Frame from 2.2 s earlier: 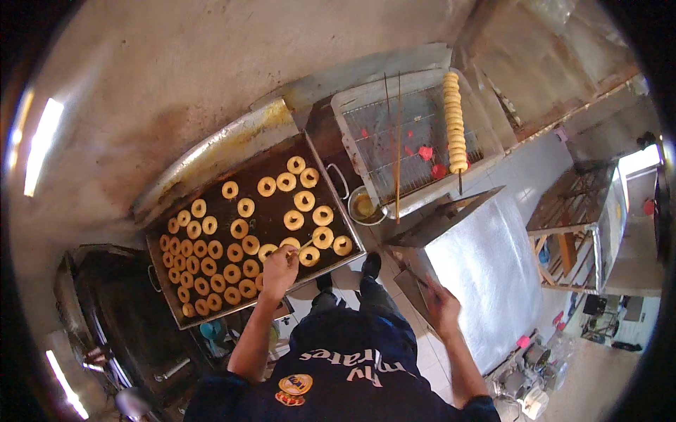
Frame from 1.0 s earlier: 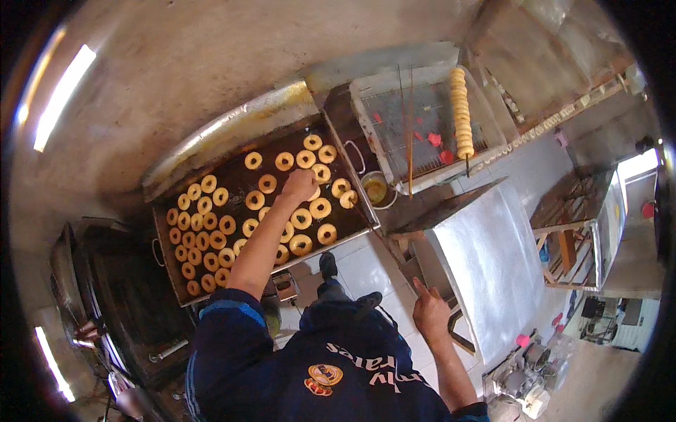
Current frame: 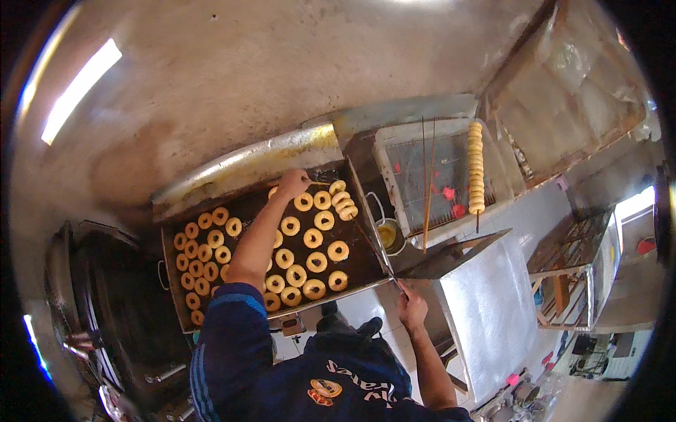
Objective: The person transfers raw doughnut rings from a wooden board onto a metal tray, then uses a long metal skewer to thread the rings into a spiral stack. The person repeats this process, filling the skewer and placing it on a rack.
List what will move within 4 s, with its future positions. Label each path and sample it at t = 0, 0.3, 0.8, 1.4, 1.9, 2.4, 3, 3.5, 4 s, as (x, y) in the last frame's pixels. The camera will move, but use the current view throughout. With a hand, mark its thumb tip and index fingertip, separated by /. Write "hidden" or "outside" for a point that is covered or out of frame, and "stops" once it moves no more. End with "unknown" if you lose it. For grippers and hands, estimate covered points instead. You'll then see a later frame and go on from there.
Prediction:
short wooden stick: (319, 184) (319, 219) (312, 217) (297, 210) (279, 211) (256, 202) (292, 255) (263, 239) (280, 270)
long dark metal skewer: (369, 242) (378, 262) (369, 259) (355, 244) (340, 242) (334, 237) (376, 272) (357, 262) (356, 270)
long stack of doughnut rings: (344, 206) (346, 229) (338, 228) (328, 220) (314, 221) (303, 215) (353, 266) (331, 254) (333, 267)
left hand: (309, 182)/(306, 183) (307, 220)/(304, 219) (302, 219)/(298, 219) (286, 211)/(283, 211) (269, 216)/(265, 216) (244, 208)/(242, 208) (278, 259)/(274, 261) (257, 241)/(253, 246) (268, 275)/(263, 273)
right hand: (403, 297)/(401, 283) (423, 312)/(420, 299) (411, 304)/(407, 289) (403, 286)/(397, 273) (392, 278)/(385, 266) (397, 274)/(391, 265) (443, 291)/(433, 283) (417, 280)/(409, 271) (419, 277)/(411, 269)

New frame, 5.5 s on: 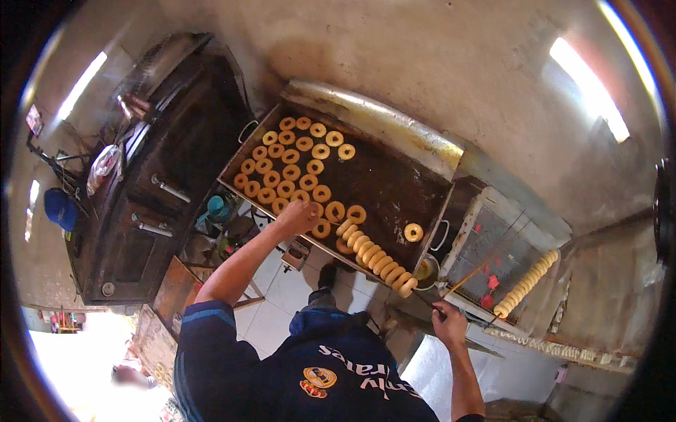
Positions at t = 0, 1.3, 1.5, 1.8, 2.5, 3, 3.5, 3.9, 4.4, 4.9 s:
short wooden stick: (327, 220) (297, 183) (288, 174) (276, 161) (262, 146) (213, 172) (217, 218) (275, 219) (373, 237) (393, 240)
long dark metal skewer: (389, 270) (360, 232) (360, 233) (346, 215) (329, 195) (321, 145) (332, 156) (351, 190) (513, 276) (513, 278)
long stack of doughnut rings: (377, 260) (350, 222) (348, 223) (336, 206) (324, 190) (318, 139) (329, 150) (351, 187) (515, 274) (517, 274)
left hand: (316, 213)/(313, 210) (289, 182)/(286, 179) (285, 166)/(280, 166) (270, 159)/(266, 157) (256, 145)/(255, 143) (200, 194)/(201, 190) (203, 244)/(207, 243) (253, 238)/(257, 238) (340, 245)/(342, 243) (370, 246)/(372, 244)
right hand: (434, 312)/(436, 305) (402, 269)/(403, 261) (400, 269)/(401, 260) (390, 256)/(392, 248) (372, 240)/(376, 234) (360, 217)/(366, 221) (363, 228)/(370, 231) (347, 259)/(348, 260) (480, 305)/(480, 308) (480, 300)/(483, 304)

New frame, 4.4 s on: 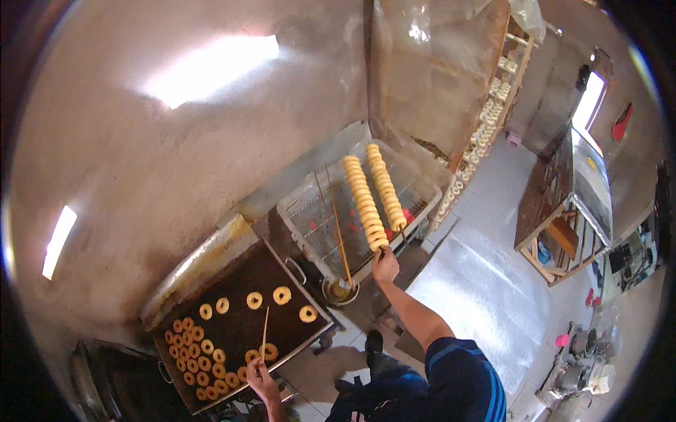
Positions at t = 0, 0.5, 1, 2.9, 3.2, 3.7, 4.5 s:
short wooden stick: (264, 333) (275, 318) (287, 328) (254, 285) (256, 307) (232, 321) (201, 309)
long wooden skewer: (342, 245) (342, 245) (349, 242) (307, 310) (311, 322) (286, 324) (247, 311)
short stack of doughnut rings: hidden hidden hidden (270, 282) (273, 303) (251, 315) (212, 300)
left hand: (259, 362)/(259, 359) (270, 340)/(270, 336) (277, 342)/(275, 341) (246, 284)/(245, 284) (246, 312)/(245, 311) (222, 326)/(222, 326) (196, 310)/(194, 312)
right hand: (379, 249)/(384, 249) (377, 246)/(382, 243) (370, 280)/(369, 269) (369, 343)/(358, 331) (370, 344)/(359, 335) (346, 333)/(335, 327) (304, 320)/(294, 314)

